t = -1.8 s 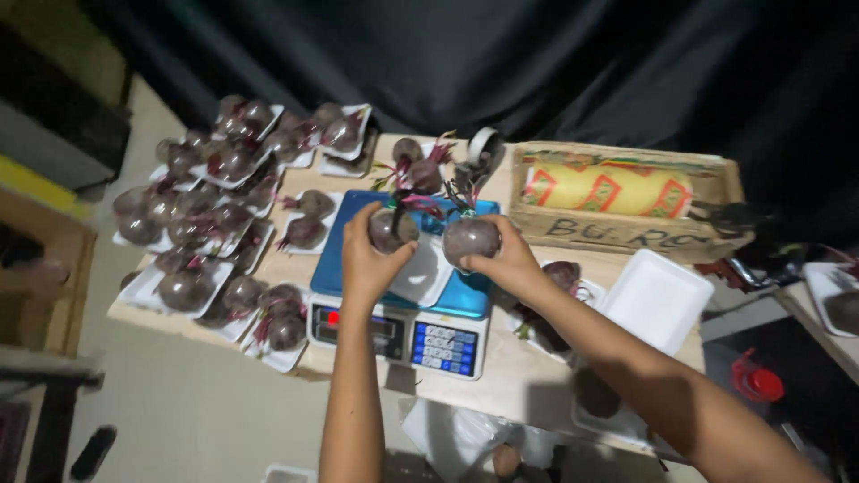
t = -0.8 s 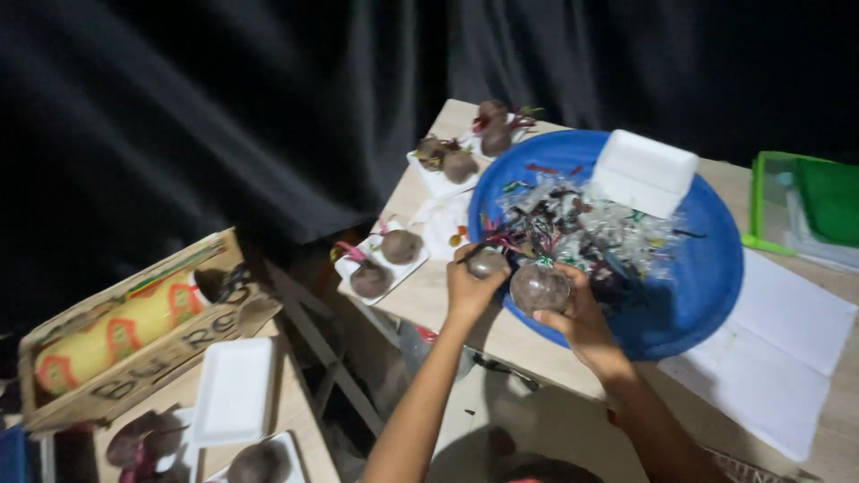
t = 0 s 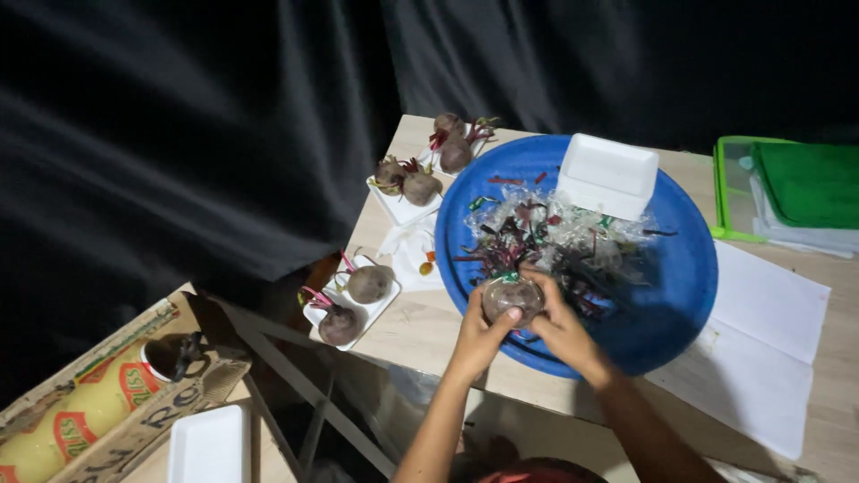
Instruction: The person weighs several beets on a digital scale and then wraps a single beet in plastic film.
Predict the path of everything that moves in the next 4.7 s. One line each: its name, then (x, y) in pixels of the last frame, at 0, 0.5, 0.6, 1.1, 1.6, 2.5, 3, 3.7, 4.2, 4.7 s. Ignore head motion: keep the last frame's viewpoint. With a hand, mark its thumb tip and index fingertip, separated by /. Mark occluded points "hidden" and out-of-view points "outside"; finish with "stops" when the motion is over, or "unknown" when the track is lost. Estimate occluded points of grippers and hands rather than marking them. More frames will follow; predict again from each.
large round beet: (511, 301) (483, 296) (490, 300) (471, 272) (465, 254) (507, 260) (510, 270) (482, 249) (490, 245) (500, 251)
clear plastic wrap: (511, 298) (483, 293) (490, 297) (474, 269) (465, 251) (511, 258) (527, 233) (497, 242) (517, 222) (519, 242)
left hand: (521, 308)/(497, 281) (502, 311)/(467, 274) (505, 314)/(480, 269) (455, 263)/(470, 250) (443, 251)/(455, 235) (500, 259)/(503, 225) (502, 278)/(510, 239) (496, 257)/(472, 228) (464, 238)/(489, 227) (456, 234)/(484, 240)
right hand: (527, 313)/(525, 270) (511, 266)/(511, 272) (515, 269)/(510, 259) (531, 276)/(537, 287) (540, 245)/(540, 250) (523, 239)/(522, 216) (544, 196)/(540, 201) (516, 242)/(515, 229) (532, 207)/(533, 198) (522, 222)/(521, 223)

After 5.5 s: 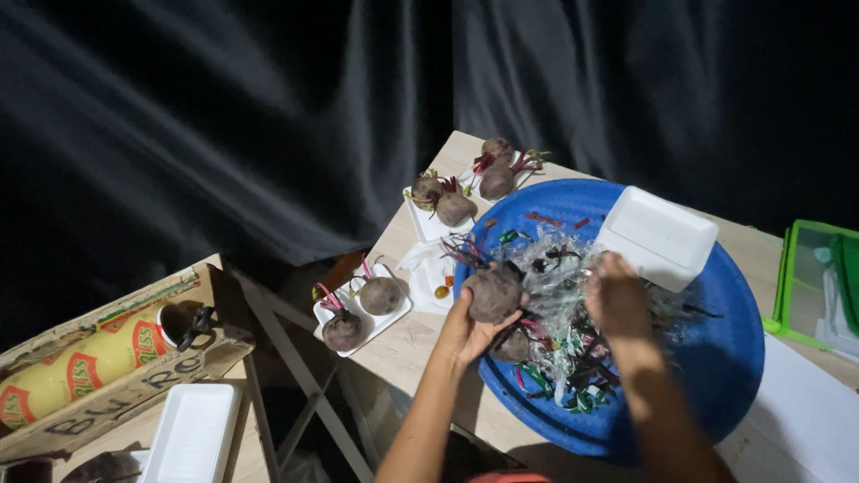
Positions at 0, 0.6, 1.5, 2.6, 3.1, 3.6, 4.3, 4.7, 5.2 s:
large round beet: (493, 293) (492, 288) (507, 294) (509, 294) (504, 282) (501, 282) (500, 284) (508, 286) (512, 287)
blue-handled knife: hidden (611, 342) (551, 298) hidden hidden (542, 297) (559, 277) (557, 305) (575, 340)
left hand: (465, 281)/(496, 272) (466, 275)/(498, 274) (494, 277)/(500, 261) (492, 276)/(501, 261) (510, 288)/(489, 251) (494, 281)/(483, 254) (497, 276)/(481, 260) (520, 294)/(490, 253) (530, 302)/(499, 252)
right hand: (589, 281)/(591, 274) (607, 358)/(618, 337) (548, 306)/(536, 270) (556, 305)/(542, 274) (554, 301)/(539, 260) (554, 302)/(541, 262) (566, 293)/(559, 255) (561, 309)/(550, 269) (551, 308)/(547, 261)

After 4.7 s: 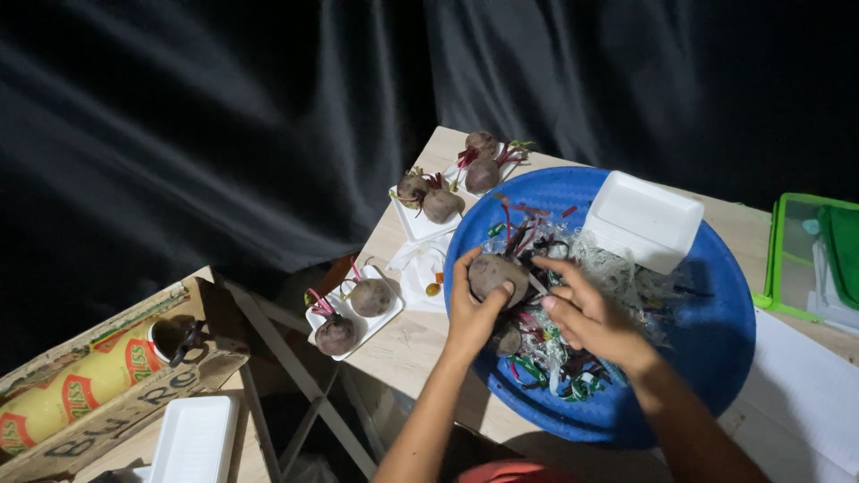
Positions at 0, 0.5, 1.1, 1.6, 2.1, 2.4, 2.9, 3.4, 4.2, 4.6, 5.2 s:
large round beet: (497, 279) (500, 280) (504, 283) (492, 282) (504, 281) (515, 288) (493, 257) stops
beet with leafy red stems: (507, 341) (507, 341) (507, 341) (507, 341) (507, 341) (507, 341) (507, 341) (502, 313) (533, 306) (535, 305) (548, 340)
blue-handled knife: (548, 295) (568, 329) (563, 319) (599, 328) (585, 330) (576, 333) (587, 347) (574, 306) hidden hidden hidden
clear plastic wrap: (507, 341) (507, 341) (507, 341) (507, 341) (507, 341) (507, 341) (507, 341) (502, 313) (533, 304) (535, 304) (553, 339)
green tape strip: hidden hidden hidden hidden hidden hidden hidden hidden (532, 288) (537, 288) (557, 303)
left hand: (509, 287)/(478, 247) (520, 294)/(487, 246) (522, 303)/(491, 250) (496, 289)/(473, 257) (497, 272)/(498, 264) (495, 269)/(508, 270) (511, 262)/(476, 246) (524, 328)/(488, 298) (541, 317)/(513, 294) (549, 331)/(521, 291) (541, 378)/(551, 314)
right hand: (551, 299)/(538, 260) (541, 299)/(535, 252) (544, 294)/(525, 261) (572, 280)/(558, 251) (572, 280)/(556, 266) (561, 293)/(549, 265) (564, 297)/(559, 278) (571, 314)/(582, 294) (540, 341)/(553, 289) (557, 295)/(561, 285) (555, 281)/(555, 289)

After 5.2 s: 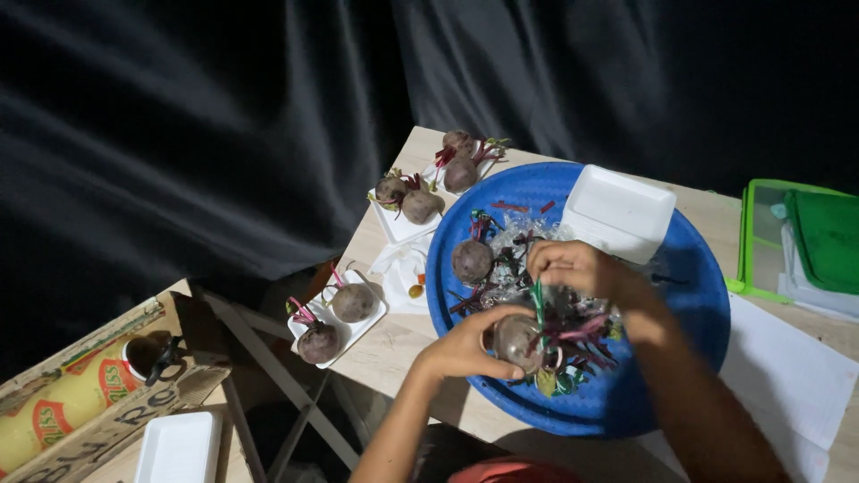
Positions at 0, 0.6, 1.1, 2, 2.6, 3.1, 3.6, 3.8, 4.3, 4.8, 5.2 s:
beet with leafy red stems: (519, 341) (459, 298) (476, 289) (491, 270) (495, 272) (510, 284) (475, 264) (463, 257) (494, 285) (503, 302) (501, 293)
clear plastic wrap: (525, 339) (479, 288) (478, 283) (506, 269) (490, 266) (510, 284) (472, 261) (463, 259) (494, 298) (531, 282) (542, 295)
green tape strip: (538, 301) (582, 267) hidden hidden hidden hidden hidden hidden hidden hidden hidden
left hand: (524, 376)/(532, 311) (427, 283)/(476, 285) (443, 268)/(497, 275) (508, 288)/(475, 251) (477, 278)/(480, 265) (501, 298)/(483, 266) (446, 269)/(475, 251) (429, 262)/(448, 241) (461, 285)/(484, 271) (473, 289)/(491, 298) (466, 274)/(493, 279)
right hand: (536, 278)/(536, 286) (608, 265)/(608, 282) (541, 277)/(548, 294) (519, 288)/(517, 290) (583, 258)/(587, 258) (527, 279)/(525, 270) (534, 335)/(538, 337) (536, 302)/(551, 300) (512, 279)/(522, 262) (525, 274)/(526, 270) (549, 296)/(542, 285)

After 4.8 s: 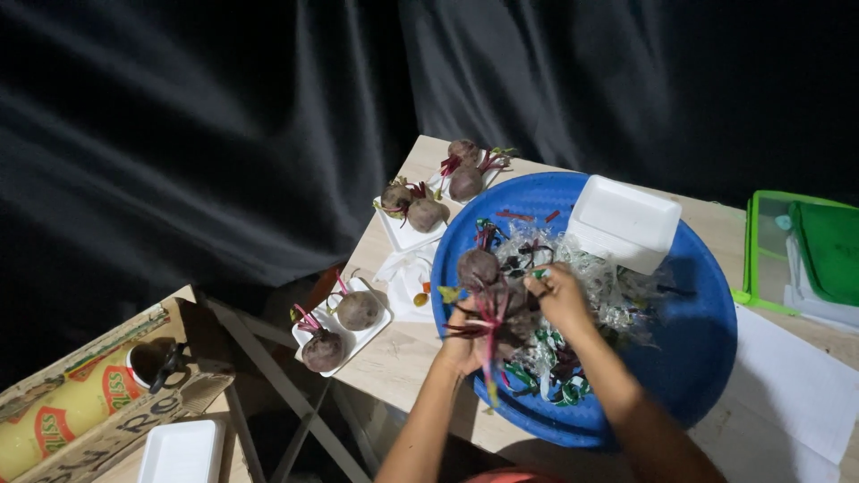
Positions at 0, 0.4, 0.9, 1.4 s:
beet with leafy red stems: (505, 309) (503, 299) (530, 297) (567, 268)
left hand: (475, 296)/(493, 305) (467, 281)/(494, 285) (494, 280)/(502, 288) (524, 340)/(485, 318)
right hand: (526, 281)/(527, 277) (551, 303)/(543, 291) (526, 314)/(537, 280) (599, 270)/(573, 261)

